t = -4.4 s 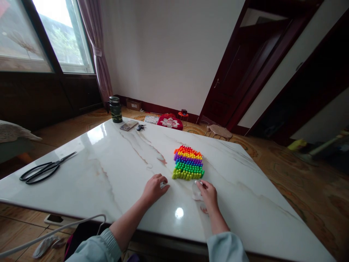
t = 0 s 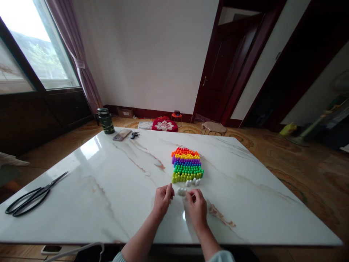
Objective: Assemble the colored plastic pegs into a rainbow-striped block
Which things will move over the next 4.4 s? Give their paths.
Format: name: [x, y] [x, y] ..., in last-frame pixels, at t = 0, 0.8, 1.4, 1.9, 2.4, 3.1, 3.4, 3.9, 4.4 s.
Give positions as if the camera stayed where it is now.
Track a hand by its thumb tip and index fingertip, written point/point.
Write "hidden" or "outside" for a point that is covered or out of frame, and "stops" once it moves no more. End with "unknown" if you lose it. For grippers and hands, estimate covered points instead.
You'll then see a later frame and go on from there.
small bunch of white plastic pegs: [182, 192] [180, 184] stops
purple plastic peg: hidden hidden hidden hidden [171, 193] [205, 159] [201, 160] [200, 162] [201, 163]
left hand: [171, 184]/[174, 197] [177, 188]/[180, 193] [177, 190]/[182, 189] [165, 181]/[173, 180] [169, 183]/[175, 186] [167, 180]/[173, 186] [168, 180]/[173, 186] [167, 180]/[174, 187] [171, 182]/[173, 189]
right hand: [186, 192]/[186, 194] [182, 198]/[179, 188] [183, 195]/[182, 186] [173, 199]/[167, 191] [170, 196]/[169, 194] [208, 158]/[208, 157] [203, 160]/[201, 158] [204, 159]/[203, 158] [170, 200]/[168, 202]

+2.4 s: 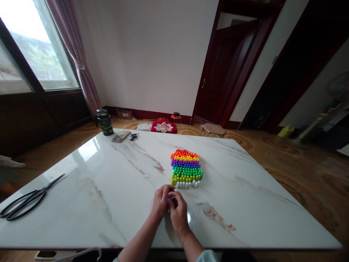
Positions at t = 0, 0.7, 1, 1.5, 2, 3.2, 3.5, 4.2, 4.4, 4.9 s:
purple plastic peg: [170, 196] [205, 161] [201, 162] [200, 164] stops
right hand: [170, 199]/[168, 197] [208, 161]/[207, 159] [203, 162]/[201, 161] [204, 162]/[202, 160] [169, 203]/[167, 206] stops

